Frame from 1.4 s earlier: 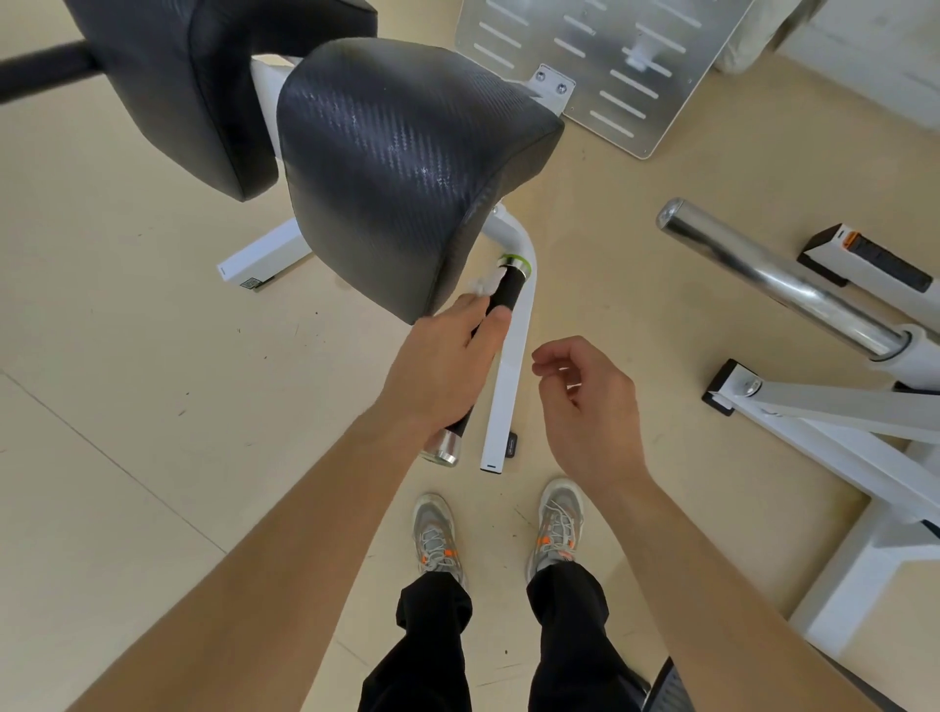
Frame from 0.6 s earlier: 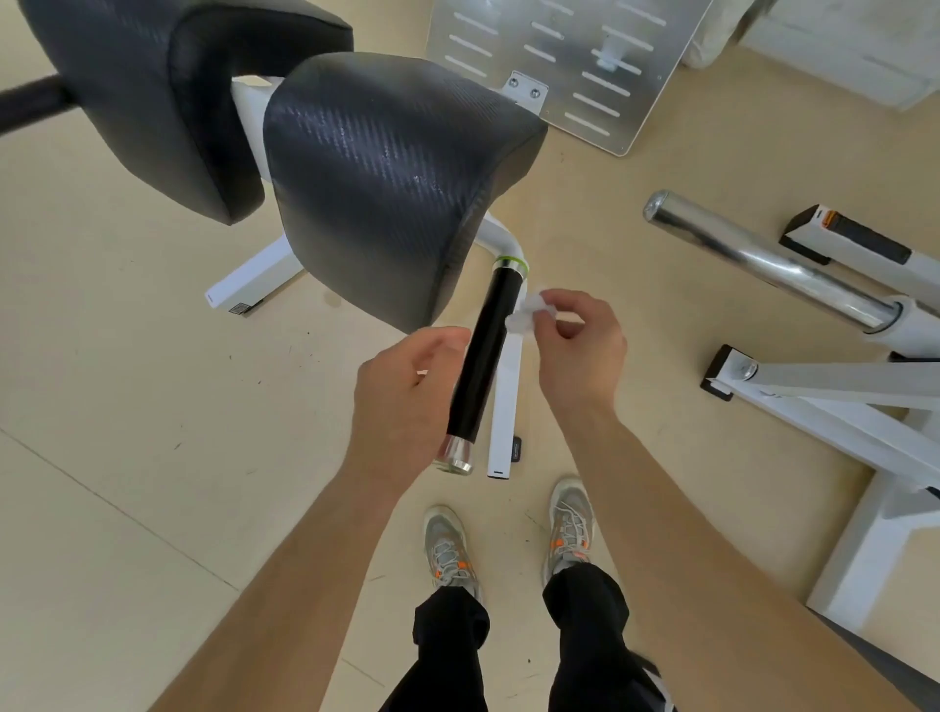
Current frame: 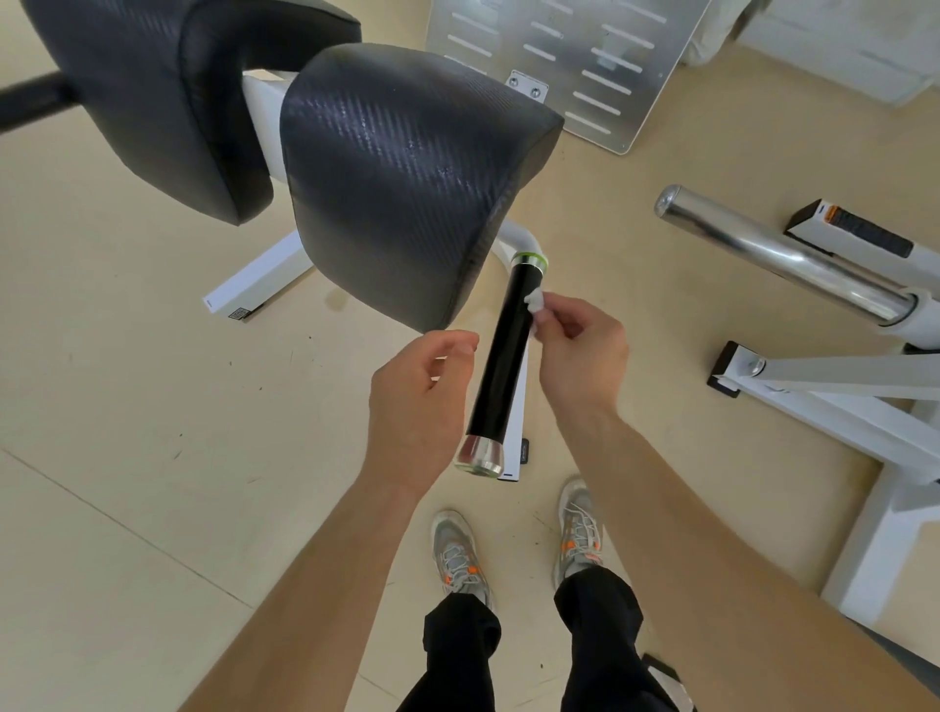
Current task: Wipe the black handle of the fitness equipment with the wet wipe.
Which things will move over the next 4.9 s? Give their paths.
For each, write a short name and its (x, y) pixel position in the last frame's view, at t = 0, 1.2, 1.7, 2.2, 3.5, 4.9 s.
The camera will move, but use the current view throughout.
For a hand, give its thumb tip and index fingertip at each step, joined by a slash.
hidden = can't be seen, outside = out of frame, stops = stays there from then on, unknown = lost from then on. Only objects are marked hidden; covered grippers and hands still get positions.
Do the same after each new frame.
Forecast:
white wet wipe: (535, 301) (509, 406) (531, 362) (599, 251) (515, 227) (500, 220)
left hand: (456, 341)/(478, 334) (431, 415)/(448, 407) (539, 366)/(536, 351) (554, 279)/(566, 267) (511, 310)/(521, 281) (496, 309)/(506, 288)
right hand: (540, 310)/(532, 296) (524, 407)/(503, 403) (534, 377)/(530, 344) (610, 248)/(619, 254) (529, 268)/(521, 227) (513, 237)/(482, 220)

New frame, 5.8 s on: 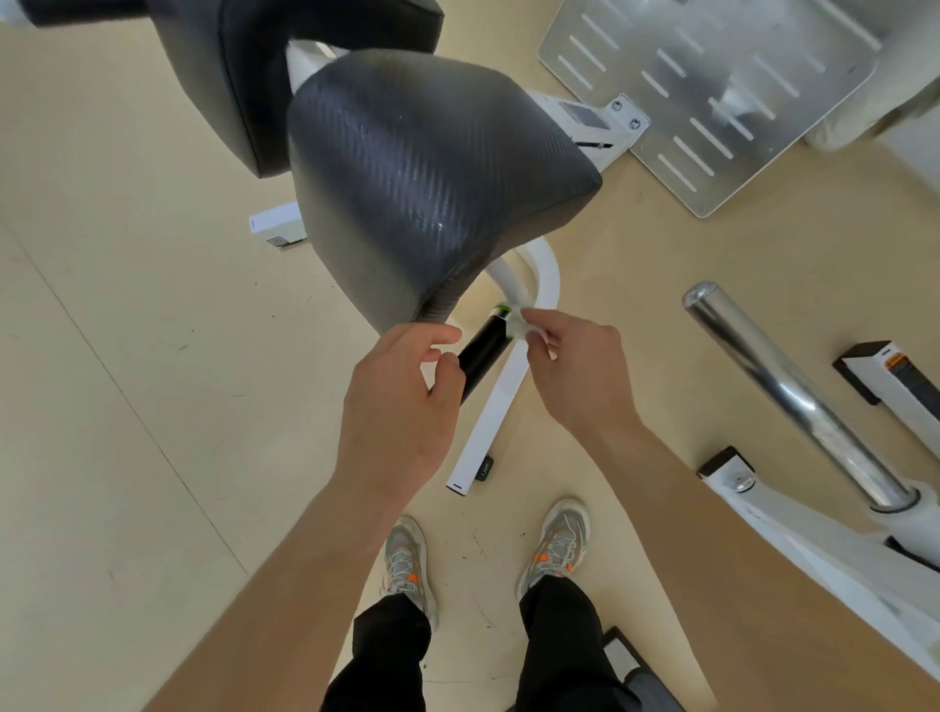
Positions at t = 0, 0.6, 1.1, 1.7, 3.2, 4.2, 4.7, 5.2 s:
white wet wipe: (519, 323) (154, 417) outside outside outside outside outside outside
left hand: (438, 352)/(458, 333) (18, 483)/(78, 445) outside outside outside/(266, 9) outside outside outside
right hand: (540, 331)/(523, 305) (156, 406)/(176, 408) outside outside outside outside stops

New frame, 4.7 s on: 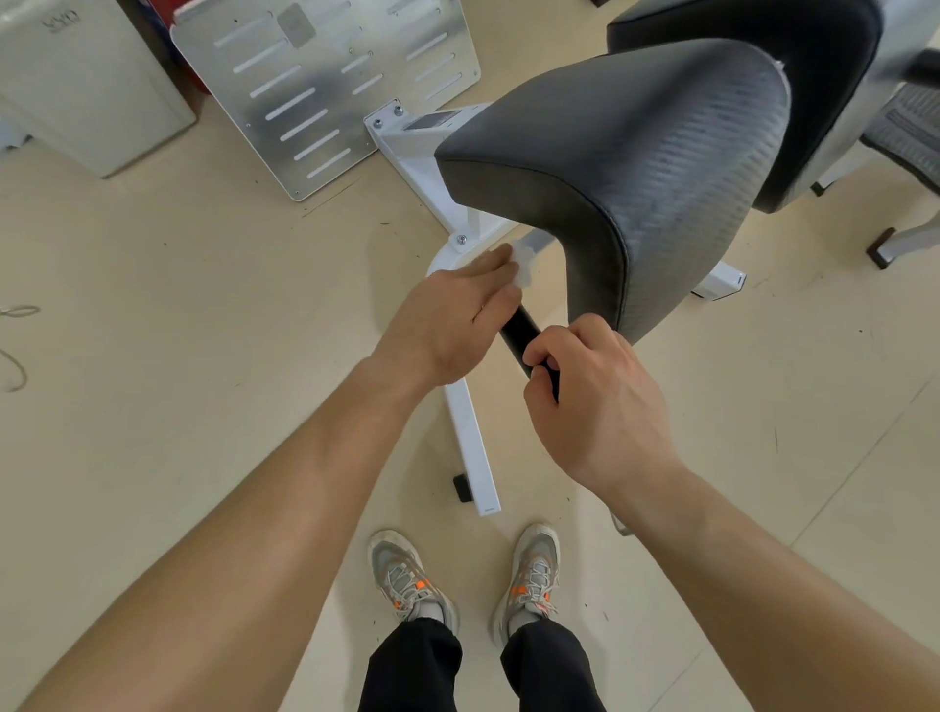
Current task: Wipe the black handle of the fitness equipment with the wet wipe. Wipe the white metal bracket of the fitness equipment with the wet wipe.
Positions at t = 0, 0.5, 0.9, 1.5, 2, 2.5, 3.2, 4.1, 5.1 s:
white wet wipe: (521, 264) (515, 264) (509, 272) (495, 405) hidden hidden hidden outside (409, 82)
left hand: (513, 279)/(522, 259) (496, 261)/(511, 257) (489, 294)/(502, 275) (524, 401)/(487, 361) outside/(552, 711) unknown
right hand: (550, 365)/(536, 365) (549, 365)/(534, 362) (545, 368)/(533, 361) (517, 439)/(487, 368) unknown

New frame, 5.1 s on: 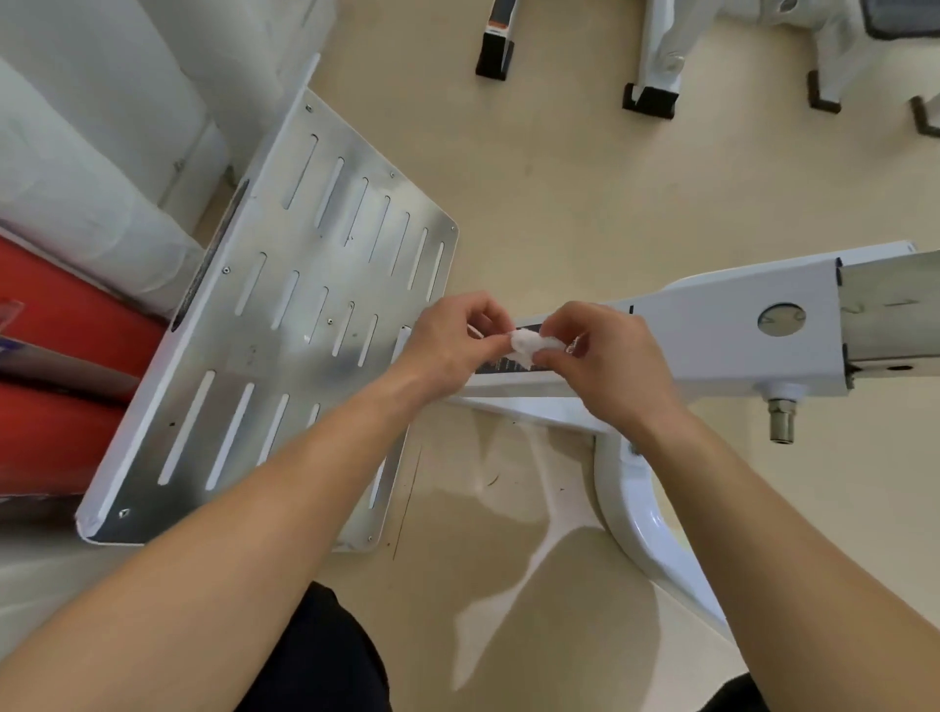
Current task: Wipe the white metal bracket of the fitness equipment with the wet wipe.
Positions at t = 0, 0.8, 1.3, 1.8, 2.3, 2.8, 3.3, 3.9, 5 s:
white wet wipe: (532, 346) (527, 342) (559, 354) (530, 362) (536, 379) (534, 371) (554, 366) (575, 329) (539, 319)
left hand: (519, 343)/(507, 336) (481, 332)/(474, 327) (503, 329)/(519, 320) (486, 308)/(481, 294) (493, 288)/(475, 333) (496, 363)/(490, 334) (511, 317)/(504, 353) (620, 387)/(588, 328) (545, 383)/(529, 326)
right hand: (536, 351)/(546, 344) (598, 322)/(578, 320) (614, 360)/(586, 327) (535, 374)/(537, 332) (545, 333)/(540, 358) (563, 319)/(589, 364) (567, 313)/(607, 306) (618, 283)/(632, 263) (537, 367)/(544, 302)

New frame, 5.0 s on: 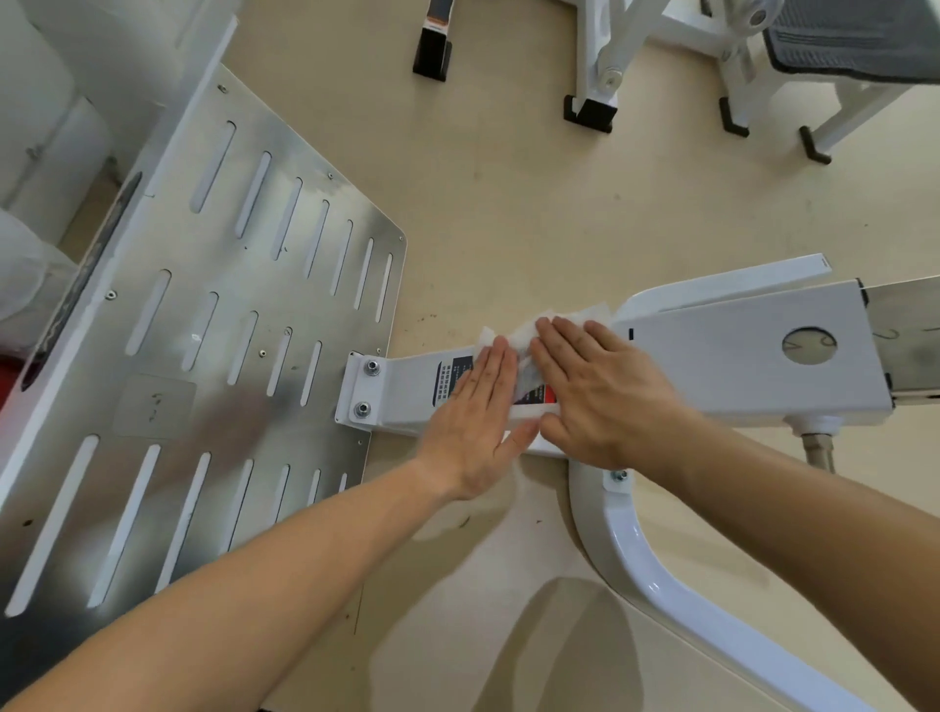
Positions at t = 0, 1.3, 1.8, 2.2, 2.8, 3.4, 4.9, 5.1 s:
white wet wipe: (527, 345) (465, 393) (624, 331) (655, 344) (787, 355) (860, 360) outside outside
left hand: (537, 418)/(510, 351) (470, 485)/(441, 396) (619, 424)/(588, 330) (619, 437)/(612, 341) (722, 475)/(719, 367) (801, 465)/(777, 352) outside outside
right hand: (539, 406)/(531, 325) (478, 459)/(473, 378) (624, 398)/(670, 297) (651, 403)/(699, 304) (801, 448)/(841, 356) (845, 444)/(925, 360) outside outside

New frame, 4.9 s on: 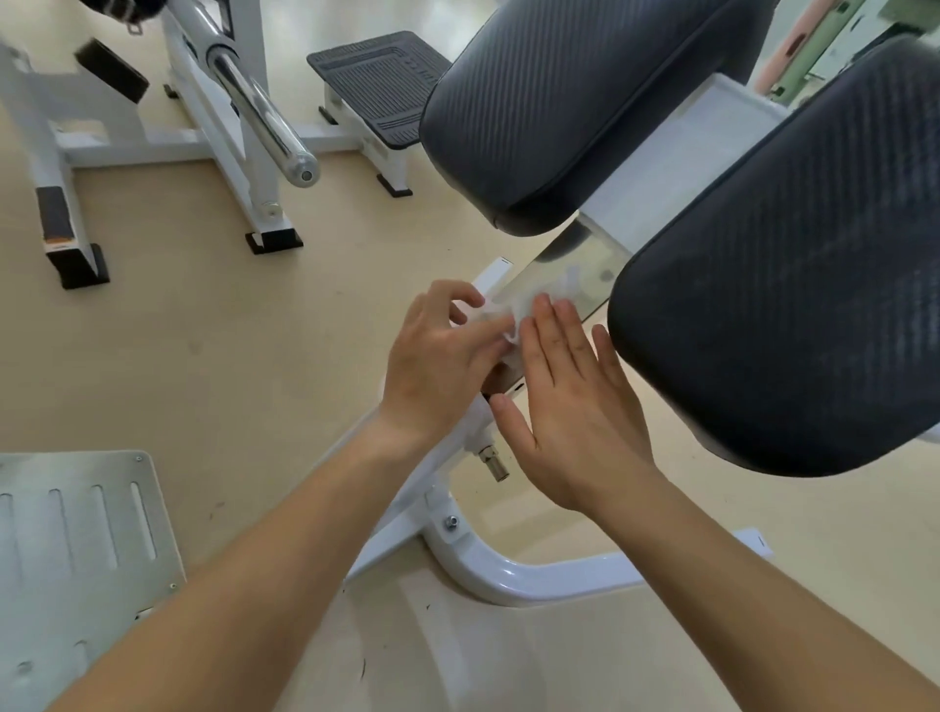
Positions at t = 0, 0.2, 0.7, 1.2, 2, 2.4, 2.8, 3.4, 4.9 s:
white wet wipe: (523, 305) (517, 310) (528, 302) (527, 311) (540, 307) (527, 327) (462, 400) (444, 395) (510, 458)
left hand: (500, 336)/(505, 325) (497, 333)/(494, 310) (508, 329)/(521, 311) (487, 332)/(514, 312) (514, 352)/(537, 301) (507, 357)/(528, 311) (459, 434)/(463, 409) (430, 384)/(424, 353) (494, 445)/(498, 441)
right hand: (497, 383)/(534, 305) (493, 396)/(518, 310) (503, 419)/(524, 319) (518, 437)/(520, 339) (561, 482)/(573, 402) (560, 491)/(565, 419) (512, 480)/(503, 408) (473, 441)/(470, 370) (531, 449)/(525, 446)

